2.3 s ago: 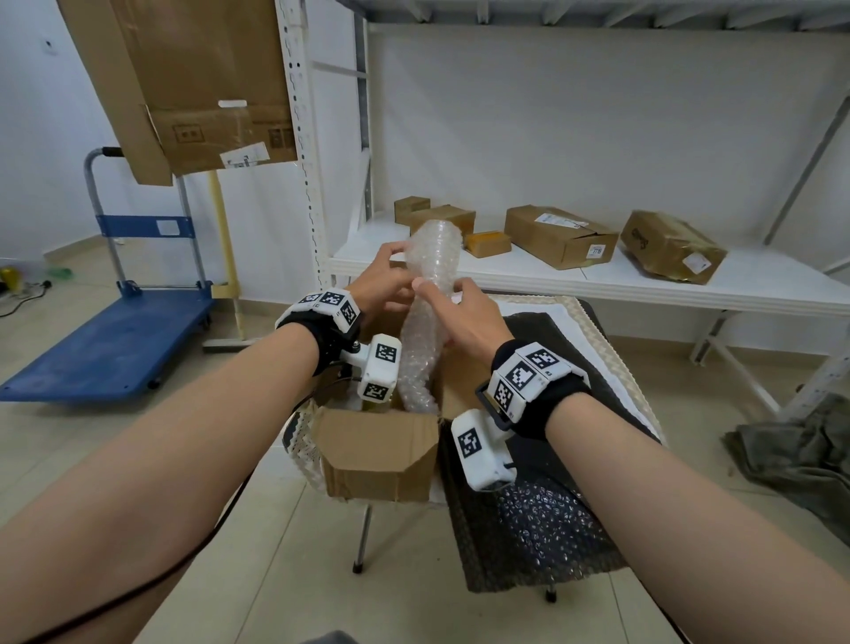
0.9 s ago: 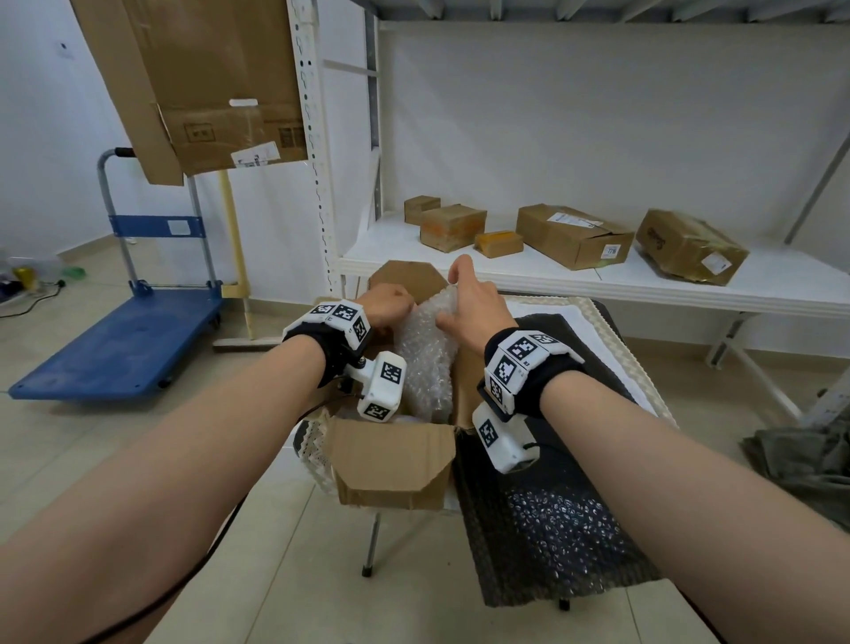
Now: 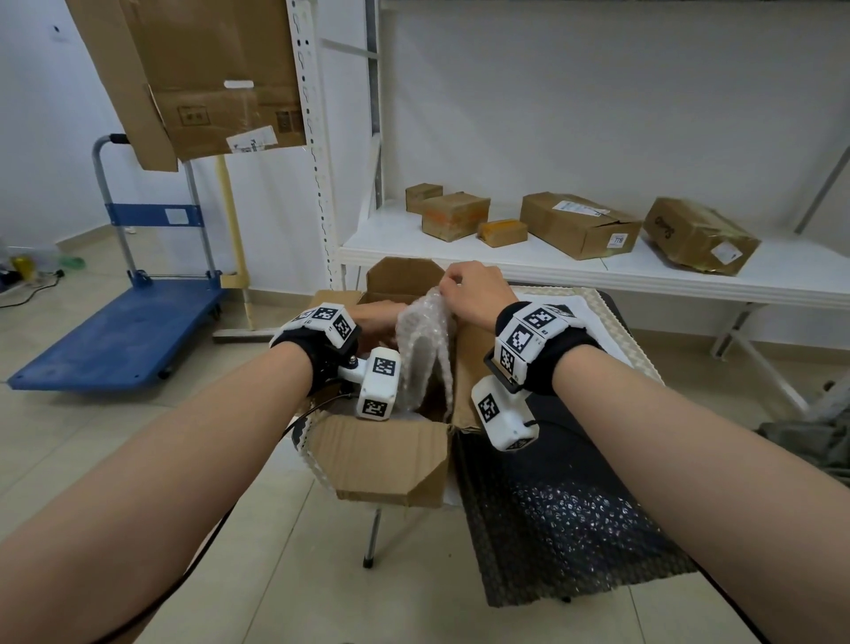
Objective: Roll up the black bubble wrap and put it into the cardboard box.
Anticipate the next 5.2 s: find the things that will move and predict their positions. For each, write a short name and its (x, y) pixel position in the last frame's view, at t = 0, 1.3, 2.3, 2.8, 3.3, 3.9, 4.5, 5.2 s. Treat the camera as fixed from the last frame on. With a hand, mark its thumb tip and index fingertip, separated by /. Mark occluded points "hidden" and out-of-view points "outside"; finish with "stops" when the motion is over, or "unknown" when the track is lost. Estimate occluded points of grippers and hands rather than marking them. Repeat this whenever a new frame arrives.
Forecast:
clear bubble wrap: (425, 345) (438, 369) (433, 387) (435, 389) (438, 389) (443, 397) (447, 319) (447, 324)
left hand: (427, 324)/(414, 330) (443, 374)/(426, 387) (437, 388)/(431, 402) (447, 396)/(428, 413) (434, 397)/(417, 417) (427, 389)/(416, 399) (404, 353)/(435, 352) (416, 342)/(439, 339)
right hand: (446, 278)/(439, 289) (456, 323)/(446, 314) (424, 344)/(426, 338) (431, 387)/(423, 347) (421, 398)/(425, 357) (415, 381)/(424, 349) (427, 395)/(429, 369) (419, 401)/(415, 393)

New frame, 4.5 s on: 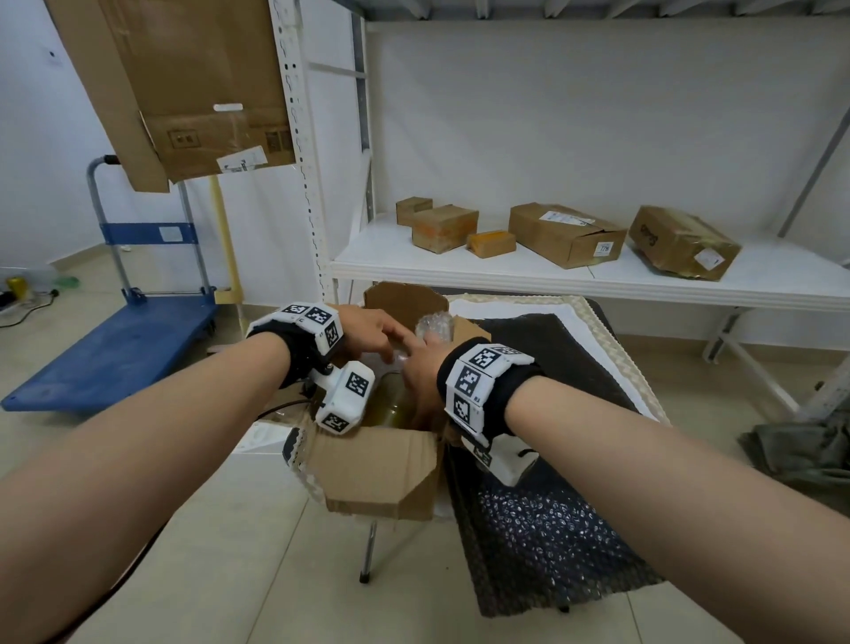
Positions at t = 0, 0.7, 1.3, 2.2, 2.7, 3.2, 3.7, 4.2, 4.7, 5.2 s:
clear bubble wrap: (432, 332) (431, 337) (440, 353) (430, 357) stops
black bubble wrap sheet: (547, 465) (547, 465) (547, 465) (547, 465) (547, 465) (547, 465) (547, 465) (583, 451) (598, 421) (606, 411)
left hand: (390, 367)/(421, 365) (402, 355)/(425, 352) (414, 366)/(439, 348) (519, 314)/(535, 302) (594, 431)/(601, 433) (591, 472)/(581, 474) (594, 483)/(588, 480) (626, 526)/(594, 479) (639, 481)/(640, 458) (619, 430)/(613, 443)
right hand: (413, 408)/(415, 382) (404, 414)/(402, 406) (401, 416)/(398, 406) (542, 332)/(533, 342) (649, 429)/(645, 429) (639, 463)/(651, 462) (648, 470)/(662, 469) (671, 463)/(665, 471) (718, 428)/(703, 424) (714, 419)/(694, 412)

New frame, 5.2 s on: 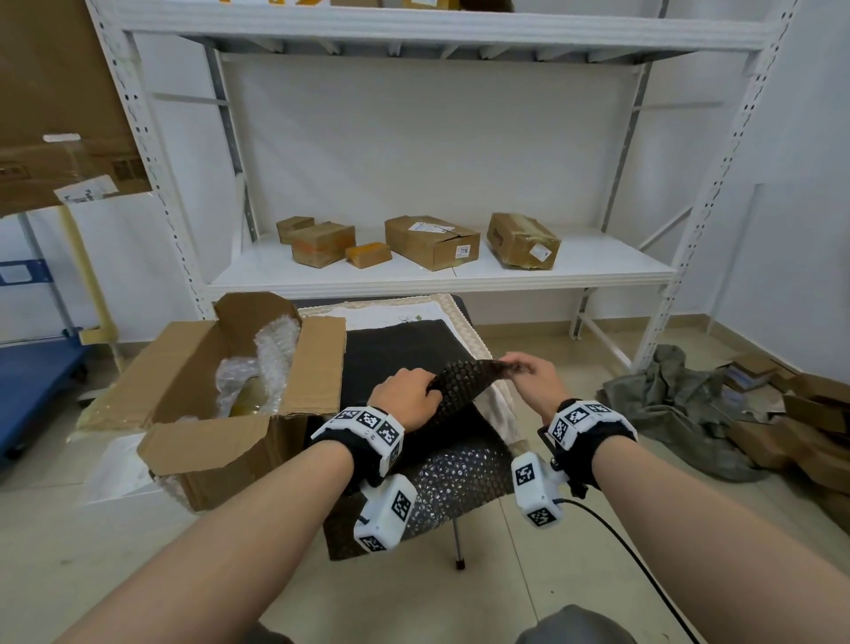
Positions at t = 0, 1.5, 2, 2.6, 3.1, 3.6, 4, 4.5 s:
black bubble wrap sheet: (432, 378) (447, 403) (464, 385) (459, 430) (471, 418) (463, 413) (462, 411) (458, 403)
left hand: (435, 390)/(433, 401) (438, 462)/(434, 425) (433, 401)/(438, 406) (436, 440)/(419, 452) (472, 465)/(460, 429) (435, 440)/(432, 414) (458, 452)/(434, 418) (445, 402)/(449, 408)
right hand: (504, 370)/(491, 367) (515, 408)/(537, 408) (471, 372)/(466, 391) (468, 419)/(491, 417) (466, 411)/(488, 417) (464, 407)/(493, 412) (463, 406)/(499, 406) (468, 368)/(457, 385)

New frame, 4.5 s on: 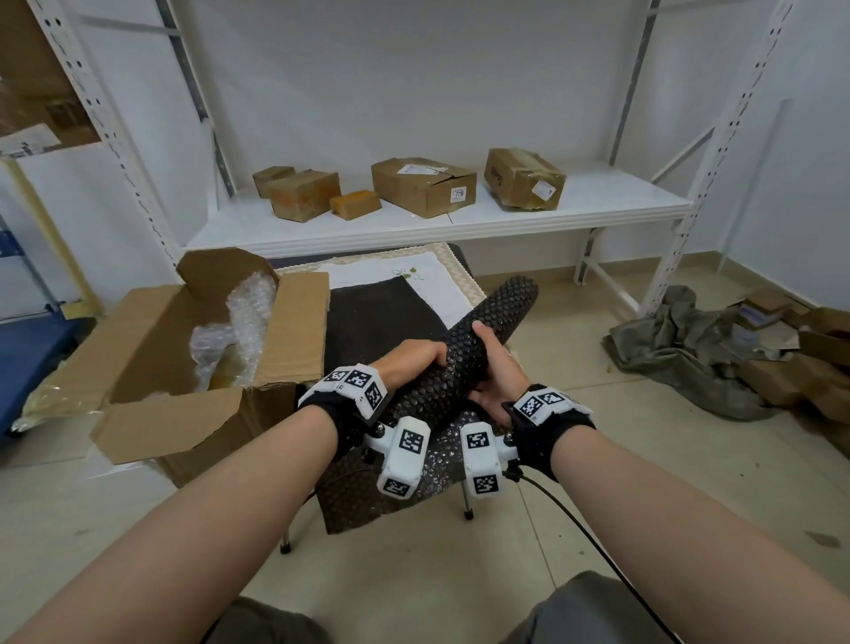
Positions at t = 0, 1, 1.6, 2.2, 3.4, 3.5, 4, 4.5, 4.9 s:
black bubble wrap sheet: (458, 361) (468, 306) (327, 176) (189, 227) (184, 262) (177, 260) (152, 284) (165, 322) (174, 324)
left hand: (443, 360)/(448, 367) (459, 359)/(456, 346) (297, 290)/(304, 257) (182, 345)/(175, 309) (140, 257)/(146, 202) (159, 241)/(141, 158) (130, 254)/(201, 221) (183, 285)/(201, 277) (187, 285)/(205, 283)
right hand: (468, 321)/(457, 340) (457, 290)/(458, 293) (314, 160)/(324, 179) (203, 300)/(214, 264) (151, 325)/(215, 265) (152, 333)/(213, 251) (175, 353)/(166, 289) (160, 358)/(180, 316) (161, 362)/(182, 326)

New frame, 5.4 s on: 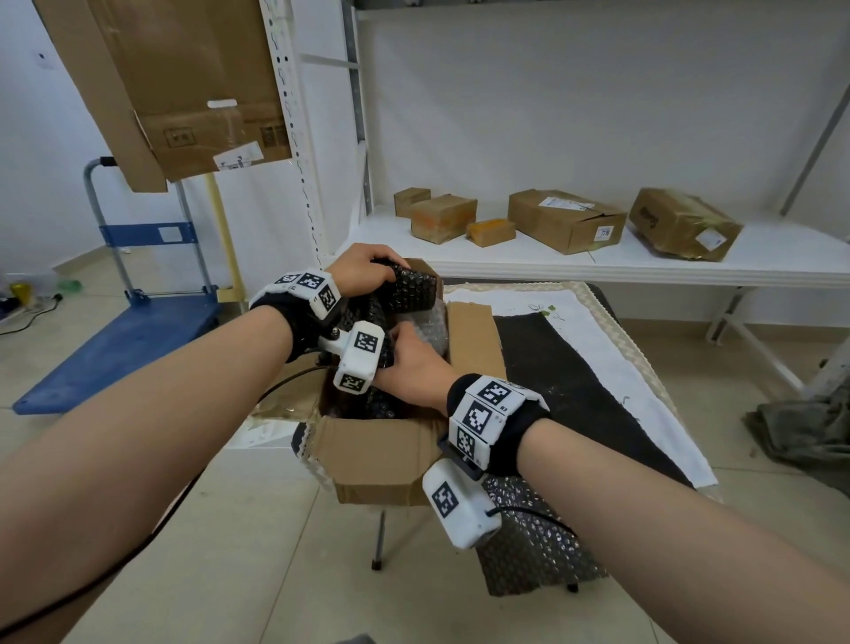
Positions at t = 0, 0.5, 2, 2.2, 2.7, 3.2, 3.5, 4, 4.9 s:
black bubble wrap sheet: (379, 319) (366, 334) (352, 358) (352, 362) (359, 369) (363, 373) (360, 375) (354, 370) (360, 363)
left hand: (391, 273)/(407, 267) (374, 285)/(384, 279) (358, 325)/(382, 322) (361, 347)/(381, 339) (348, 392)/(386, 326) (346, 401)/(385, 324) (357, 410)/(385, 318) (358, 412)/(383, 319) (332, 401)/(347, 395)
right hand: (351, 371)/(387, 340) (344, 378)/(376, 351) (343, 404)/(343, 409) (348, 407)/(349, 408) (411, 395)/(397, 372) (393, 411)/(394, 425) (389, 380)/(386, 387) (395, 384)/(385, 382) (425, 398)/(407, 409)

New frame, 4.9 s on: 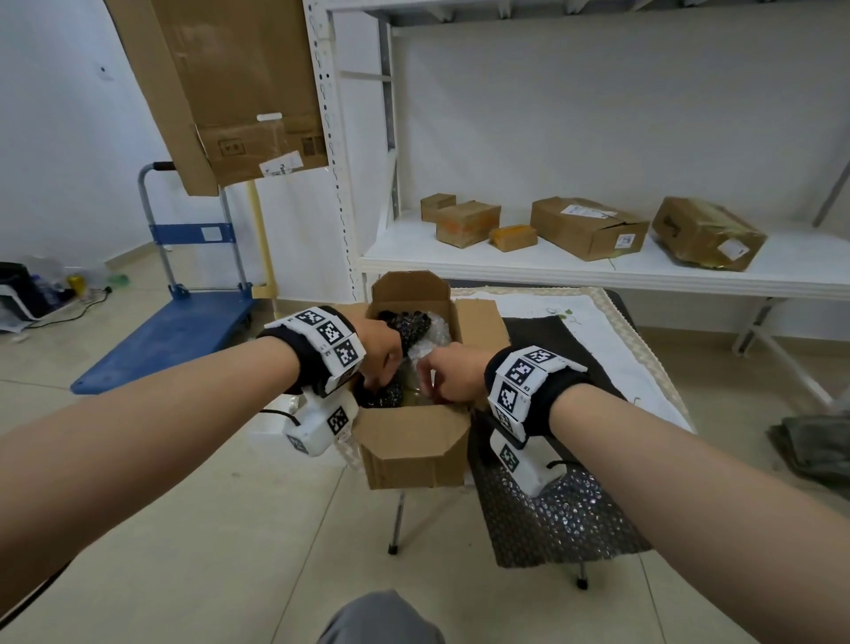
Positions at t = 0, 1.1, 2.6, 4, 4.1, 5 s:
black bubble wrap sheet: (558, 445) (558, 445) (597, 432) (593, 412) (593, 410) (602, 388)
open cardboard box: (413, 385) (412, 385) (394, 370) stops
left hand: (363, 385)/(376, 381) (401, 427)/(431, 406) (598, 538)/(599, 460) (541, 426)/(536, 423) (541, 431)/(534, 410) (541, 401)/(519, 394)
right hand: (447, 385)/(429, 394) (449, 383)/(482, 350) (703, 434)/(695, 428) (710, 432)/(710, 451) (700, 448)/(709, 458) (771, 418)/(743, 420)

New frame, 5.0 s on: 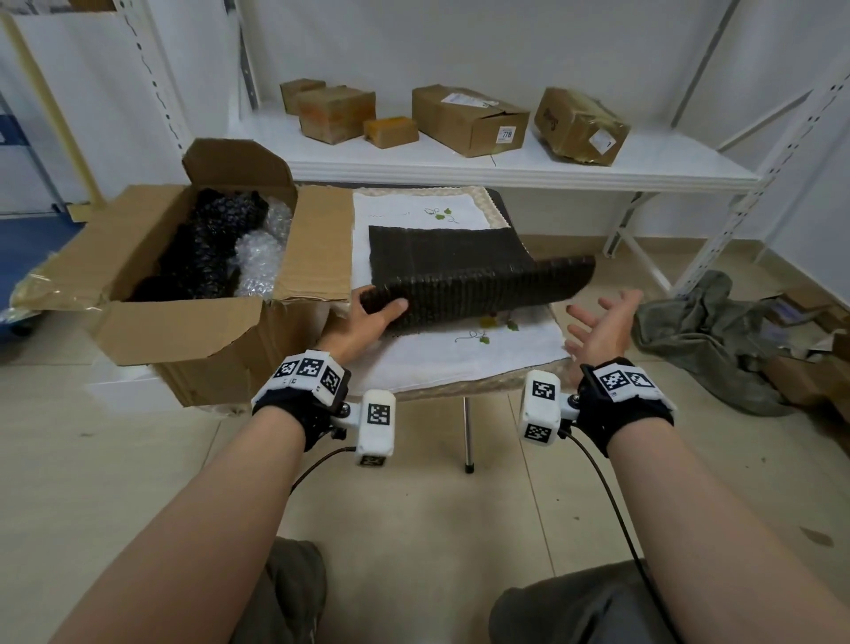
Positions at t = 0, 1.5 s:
black bubble wrap sheet: (465, 279) (456, 297)
left hand: (401, 299)/(382, 296) (405, 310)/(417, 313)
right hand: (613, 291)/(592, 298) (572, 310)/(579, 305)

